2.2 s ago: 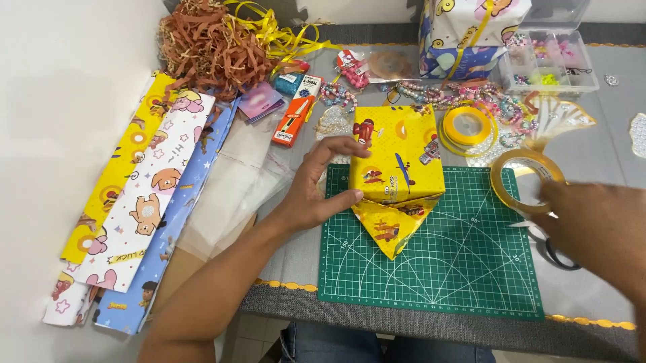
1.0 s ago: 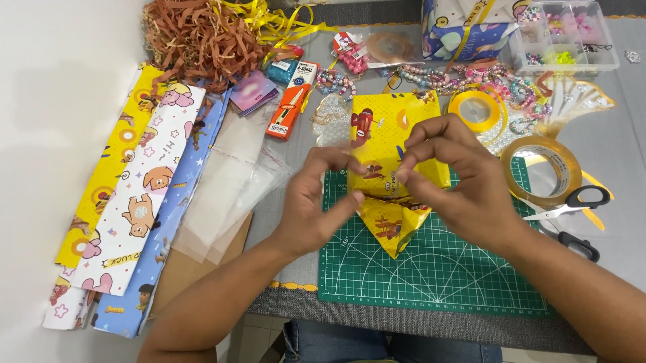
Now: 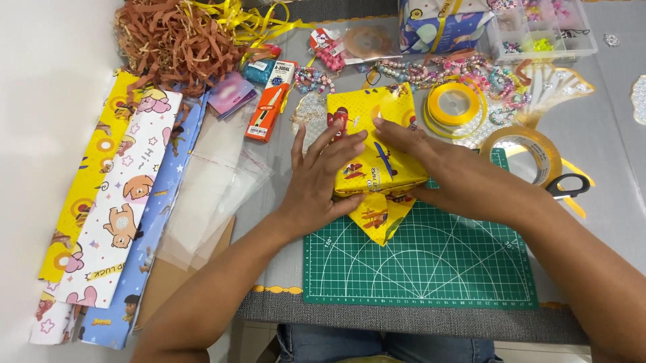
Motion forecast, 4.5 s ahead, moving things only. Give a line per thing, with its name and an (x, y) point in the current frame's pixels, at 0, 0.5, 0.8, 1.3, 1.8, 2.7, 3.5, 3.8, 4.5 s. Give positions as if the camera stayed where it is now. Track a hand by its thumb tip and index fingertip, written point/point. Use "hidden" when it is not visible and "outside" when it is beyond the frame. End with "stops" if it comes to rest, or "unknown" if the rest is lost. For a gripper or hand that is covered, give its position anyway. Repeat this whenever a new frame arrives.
left hand: (368, 191)/(361, 150) (371, 206)/(372, 203) (360, 230)/(365, 206) (371, 202)/(370, 198) (370, 199)/(374, 193) (370, 201)/(362, 195) (372, 196)/(371, 170) (374, 194)/(369, 190) (372, 196)/(365, 188)
right hand: (416, 198)/(377, 125) (401, 188)/(374, 128) (396, 193)/(374, 127) (391, 196)/(373, 128) (388, 206)/(368, 134) (379, 201)/(374, 142) (370, 195)/(378, 143) (374, 194)/(379, 141) (375, 199)/(380, 136)

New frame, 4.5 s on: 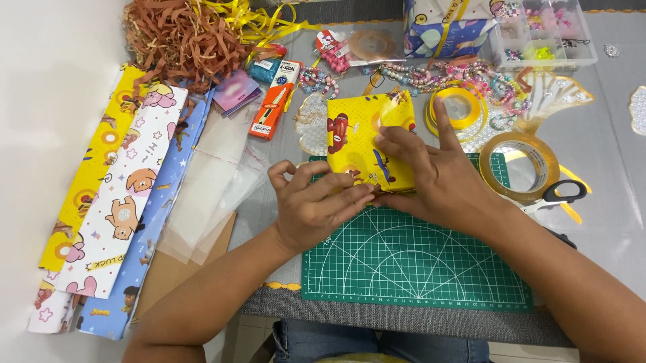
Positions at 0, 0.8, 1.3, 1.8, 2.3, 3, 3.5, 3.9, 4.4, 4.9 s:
yellow wrapped gift box: (372, 143) (375, 148) (375, 149) (373, 149) (373, 149) (373, 149) (375, 150) (376, 149) (377, 152) (370, 125)
left hand: (373, 196)/(366, 188) (368, 198)/(371, 189) (366, 195)/(366, 186) (365, 195)/(365, 185) (365, 196)/(363, 187) (365, 195)/(363, 186) (362, 193)/(364, 191) (367, 195)/(367, 188) (354, 171)/(322, 132) (329, 178)/(327, 123)
right hand: (375, 200)/(383, 137) (399, 184)/(382, 165) (388, 171)/(386, 170) (381, 179)/(387, 180) (380, 176)/(387, 179) (371, 182)/(384, 179) (374, 172)/(386, 151) (381, 173)/(386, 132) (414, 141)/(433, 130) (392, 191)/(460, 99)

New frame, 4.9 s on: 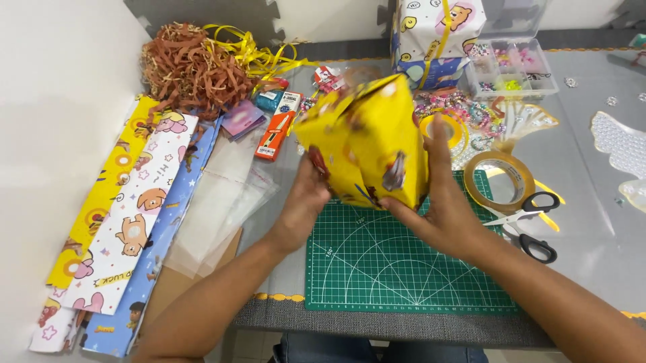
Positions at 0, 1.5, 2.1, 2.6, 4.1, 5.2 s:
yellow wrapped gift box: (365, 143) (378, 187) (373, 196) (376, 179) (343, 181) (384, 174)
yellow ribbon spool: (444, 134) (444, 134) (444, 134) (444, 134) (435, 133) (470, 62)
left hand: (331, 190)/(328, 142) (348, 193)/(320, 135) (338, 173)/(328, 151) (253, 127)/(250, 121) (320, 162)/(307, 154) (389, 135)/(382, 119)
right hand: (387, 201)/(440, 120) (406, 183)/(417, 130) (403, 184)/(415, 147) (407, 148)/(410, 127) (426, 146)/(438, 139) (471, 74)/(477, 70)

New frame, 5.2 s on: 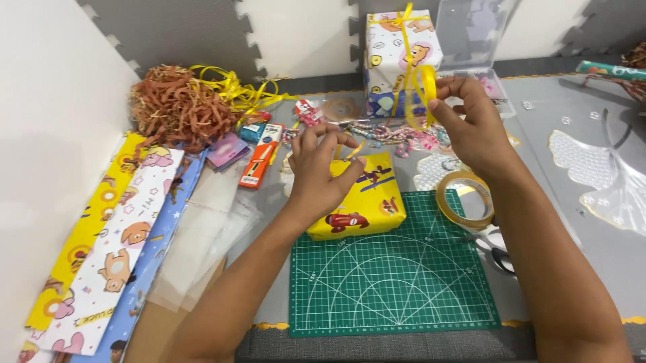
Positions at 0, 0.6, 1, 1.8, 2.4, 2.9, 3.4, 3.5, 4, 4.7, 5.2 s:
yellow ribbon spool: (427, 95) (383, 132) (385, 134) (369, 140) (368, 142) (395, 154) (431, 141) (439, 138) (432, 166) (411, 171) (416, 168)
left hand: (361, 162)/(354, 148) (389, 179)/(381, 159) (379, 167)/(380, 166) (369, 149)/(371, 146) (359, 150)/(360, 143) (379, 163)/(385, 147) (338, 138)/(354, 145) (316, 140)/(324, 153) (366, 175)/(372, 130) (374, 181)/(374, 178) (356, 173)/(354, 149)
right hand: (430, 105)/(434, 101) (390, 137)/(389, 137) (402, 122)/(389, 131) (364, 159)/(374, 151) (388, 135)/(392, 127) (395, 143)/(387, 138) (437, 115)/(424, 126) (443, 110)/(431, 123) (427, 137)/(419, 150) (411, 162)/(389, 144) (416, 149)/(403, 142)

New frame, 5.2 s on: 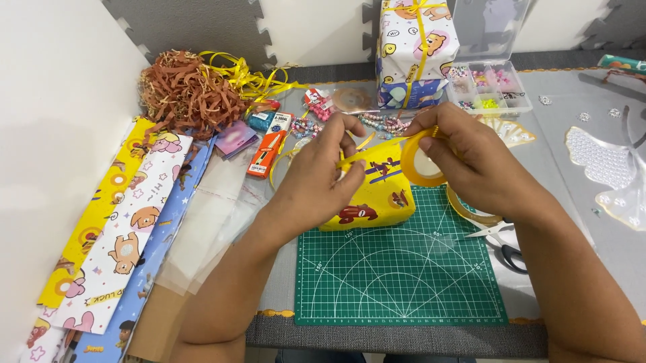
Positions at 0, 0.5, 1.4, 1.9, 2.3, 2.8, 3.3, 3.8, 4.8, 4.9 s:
yellow wrapped gift box: (365, 188) (365, 188) (365, 188) (365, 188) (365, 188) (365, 188) (365, 188) (336, 219) (370, 203) (371, 202)
yellow ribbon spool: (428, 159) (450, 152) (532, 116) (507, 137) (479, 149) (458, 157) (402, 174) (393, 189) (435, 188) (434, 191)
left hand: (365, 164)/(364, 140) (319, 146)/(319, 154) (174, 146)/(184, 151) (334, 144)/(338, 130) (380, 142)/(385, 136) (358, 130)/(362, 131) (273, 168)/(279, 165) (278, 189)/(287, 188) (306, 160)/(310, 164) (310, 168)/(312, 174)
right hand: (427, 141)/(414, 134) (434, 131)/(432, 136) (527, 88)/(527, 90) (484, 116)/(482, 126) (454, 132)/(452, 131) (434, 134)/(429, 139) (373, 155)/(365, 163) (363, 161)/(358, 174) (427, 150)/(418, 152) (426, 151)/(418, 155)

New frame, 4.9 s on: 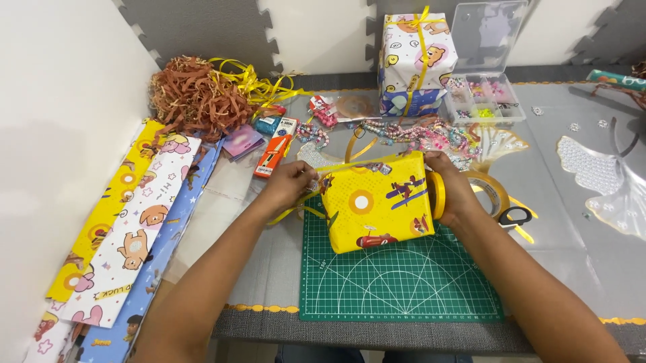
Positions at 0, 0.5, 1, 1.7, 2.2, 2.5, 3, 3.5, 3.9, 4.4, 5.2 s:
yellow wrapped gift box: (378, 202) (378, 198) (369, 200) (316, 175) (362, 201) (362, 196) (358, 198) (360, 195) stops
yellow ribbon spool: (435, 195) (438, 193) (433, 198) (446, 210) (479, 240) (453, 246) (449, 236) (454, 221) (454, 213) (454, 204) (456, 203)
left hand: (315, 171)/(317, 177) (320, 197)/(329, 199) (319, 196)/(330, 211) (287, 170)/(294, 177) (338, 188)/(336, 199) (337, 186)/(327, 205) (248, 185)/(248, 200) (327, 174)/(336, 182) (364, 179)/(371, 191) (373, 178)/(380, 189) (370, 187)/(382, 172)
right hand: (427, 156)/(420, 160) (431, 158)/(421, 162) (424, 163)/(416, 169) (419, 171)/(410, 179) (443, 203)/(441, 196) (421, 215)/(390, 195) (423, 206)/(386, 196) (421, 190)/(388, 184) (414, 180)/(398, 162) (414, 174)/(403, 167) (416, 176)/(399, 161)

